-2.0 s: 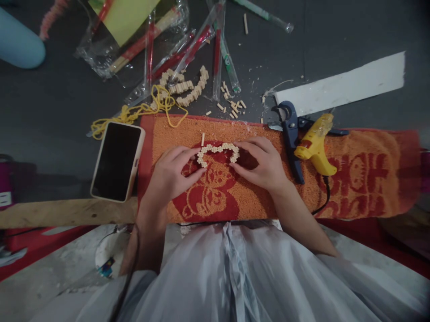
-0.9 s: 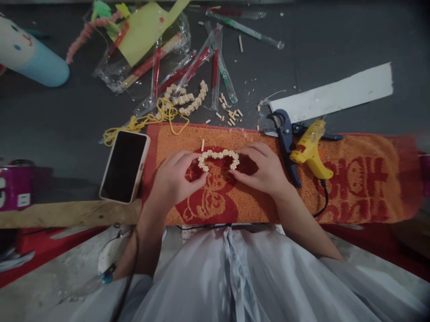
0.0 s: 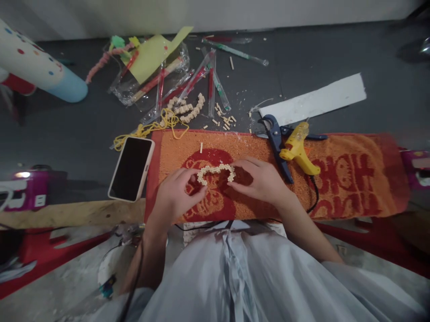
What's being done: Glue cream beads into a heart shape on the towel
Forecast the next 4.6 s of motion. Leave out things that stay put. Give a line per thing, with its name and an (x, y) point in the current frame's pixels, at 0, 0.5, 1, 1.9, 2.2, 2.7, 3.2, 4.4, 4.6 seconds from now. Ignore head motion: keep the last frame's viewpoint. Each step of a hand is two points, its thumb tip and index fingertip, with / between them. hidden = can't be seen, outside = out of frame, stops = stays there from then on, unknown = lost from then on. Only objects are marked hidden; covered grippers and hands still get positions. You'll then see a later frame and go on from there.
curved chain of cream beads: (216, 169) (215, 150) (213, 153) stops
small cream bead cluster: (230, 179) (229, 159) (227, 162) stops
left hand: (202, 185)/(200, 174) (203, 168)/(199, 158) (201, 173)/(198, 155) (198, 168)/(194, 163) stops
right hand: (228, 182)/(229, 169) (226, 164)/(227, 150) (228, 168)/(224, 152) (227, 165)/(221, 150) (226, 165)/(221, 150) (226, 166)/(221, 150) stops

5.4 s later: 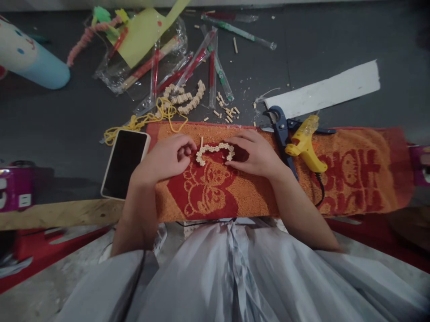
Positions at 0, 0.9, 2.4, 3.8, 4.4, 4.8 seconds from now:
left hand: (185, 158)/(195, 153) (178, 146)/(192, 145) (180, 144)/(185, 147) (201, 192)/(213, 186) (194, 182)/(202, 172) (194, 178)/(197, 167)
right hand: (225, 163)/(221, 142) (226, 162)/(224, 145) (226, 168)/(226, 148) (235, 161)/(232, 151) stops

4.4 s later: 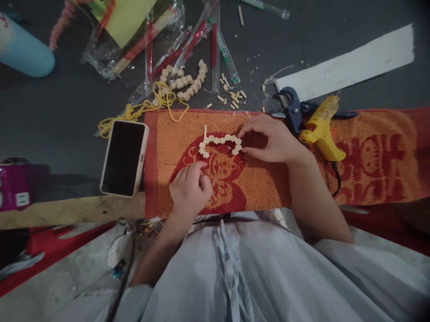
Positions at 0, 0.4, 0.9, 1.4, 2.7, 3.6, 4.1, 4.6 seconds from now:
left hand: (198, 175)/(206, 165) (197, 171)/(201, 159) (198, 170)/(203, 157) (199, 171)/(204, 156) (198, 171)/(204, 156) (198, 171)/(204, 156) (197, 171)/(200, 162) (201, 172)/(206, 165)

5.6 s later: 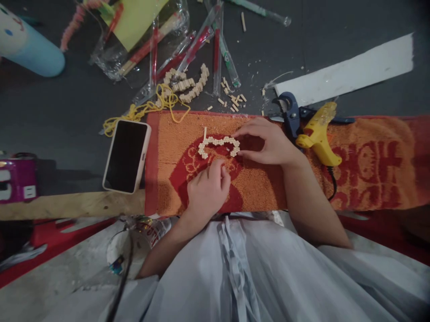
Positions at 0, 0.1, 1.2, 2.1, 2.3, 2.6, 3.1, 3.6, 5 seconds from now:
left hand: (220, 169)/(223, 163) (215, 169)/(217, 162) (194, 166)/(195, 158) (195, 166)/(198, 159) (210, 168)/(212, 162) (226, 163)/(223, 154) (232, 159)/(226, 152) (233, 156)/(229, 153) (231, 159)/(228, 155)

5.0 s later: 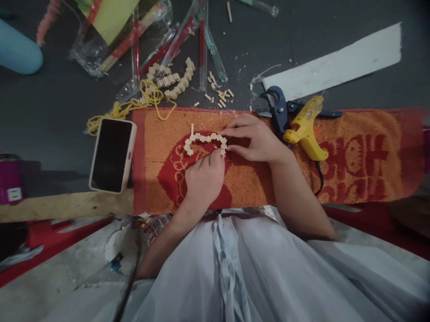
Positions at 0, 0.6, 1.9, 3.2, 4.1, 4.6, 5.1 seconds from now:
small cream bead cluster: (222, 152) (223, 151) (222, 152) (228, 169) (231, 171) (239, 168) (238, 174)
yellow hot glue gun: (305, 128) (305, 128) (305, 128) (305, 128) (305, 128) (304, 124) (309, 141)
left hand: (220, 156)/(218, 153) (220, 155)/(217, 157) (219, 156)/(217, 154) (229, 171)/(221, 168) (229, 175)/(227, 168) (237, 171)/(235, 165) (236, 177)/(230, 166)
right hand: (225, 149)/(216, 138) (225, 149)/(214, 138) (225, 147)/(216, 139) (233, 172)/(224, 166) (236, 171)/(221, 160) (297, 146)/(310, 126) unknown

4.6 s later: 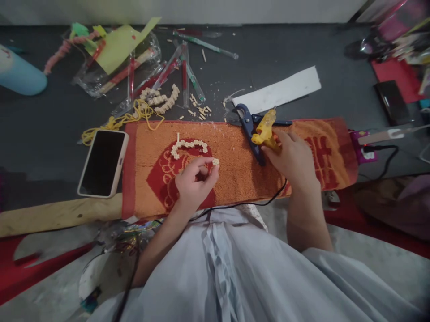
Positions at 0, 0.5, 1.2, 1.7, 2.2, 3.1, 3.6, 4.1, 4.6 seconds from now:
small cream bead cluster: (216, 162) (212, 163) (208, 164) (208, 167) (209, 168) (208, 167) (208, 168) (206, 161) (199, 164)
yellow hot glue gun: (266, 131) (268, 141) (273, 167) (273, 168) (273, 169) (275, 166) (273, 168) (278, 138) (266, 130)
left hand: (216, 167)/(213, 162) (212, 167)/(208, 160) (208, 169)/(208, 160) (207, 173)/(205, 162) (207, 172)/(208, 162) (206, 171)/(205, 161) (206, 171)/(205, 161) (205, 166)/(201, 158) (199, 168)/(197, 162)

